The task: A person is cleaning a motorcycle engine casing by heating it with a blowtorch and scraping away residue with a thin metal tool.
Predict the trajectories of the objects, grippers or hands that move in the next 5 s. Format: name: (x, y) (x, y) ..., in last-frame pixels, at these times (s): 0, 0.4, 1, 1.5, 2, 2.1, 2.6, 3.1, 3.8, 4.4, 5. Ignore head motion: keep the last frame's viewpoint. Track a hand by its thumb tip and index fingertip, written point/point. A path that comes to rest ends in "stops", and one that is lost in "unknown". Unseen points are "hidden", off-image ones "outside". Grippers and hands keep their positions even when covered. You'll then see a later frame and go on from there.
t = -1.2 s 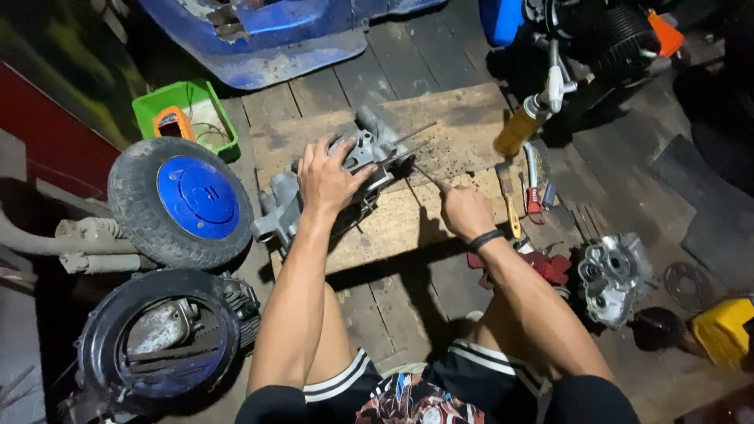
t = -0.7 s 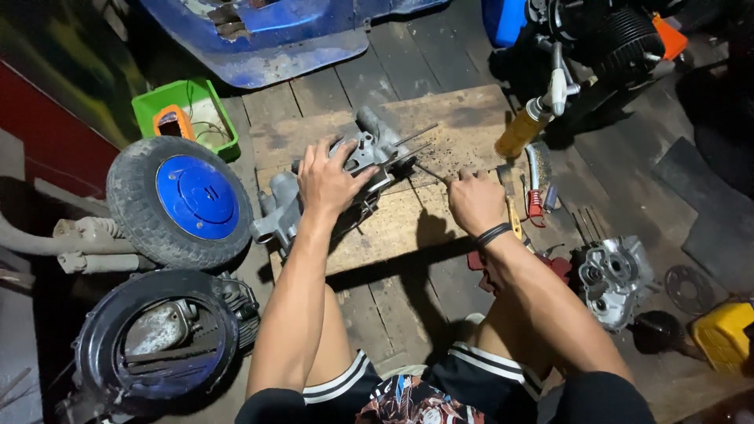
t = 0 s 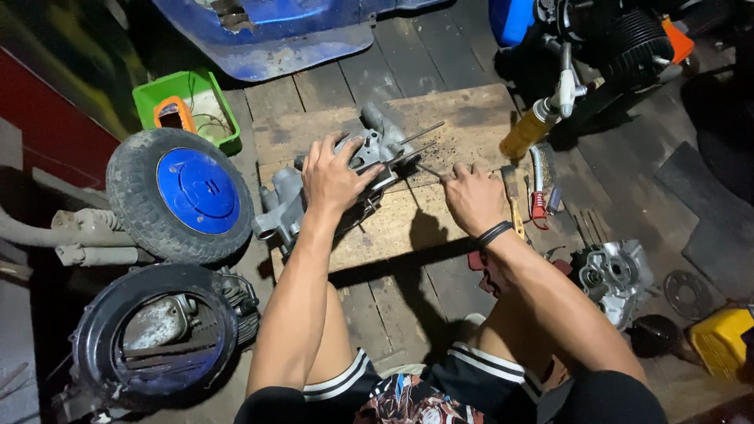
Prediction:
thin metal scraping tool: (436, 174) (430, 171) (428, 168) (426, 166) (437, 171) (440, 172) (436, 181) (446, 185) (440, 173) (462, 175) (494, 165)
right hand: (449, 185)/(454, 202) (442, 184)/(442, 189) (440, 181)/(441, 186) (446, 180)/(446, 187) (456, 184)/(458, 192) (454, 190)/(462, 190) (449, 202)/(446, 189) (457, 205)/(466, 205) (459, 189)/(458, 192) (466, 194)/(467, 188) (509, 175)/(519, 177)

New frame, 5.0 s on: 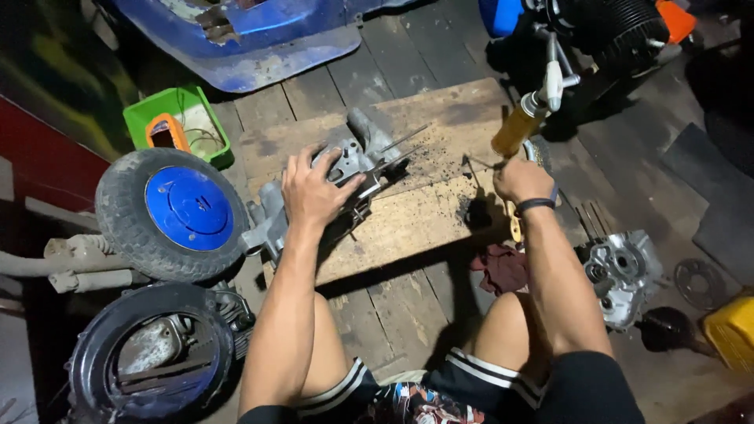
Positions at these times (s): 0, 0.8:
thin metal scraping tool: (485, 165) (508, 184)
right hand: (501, 174)/(512, 176) (520, 195)/(525, 203)

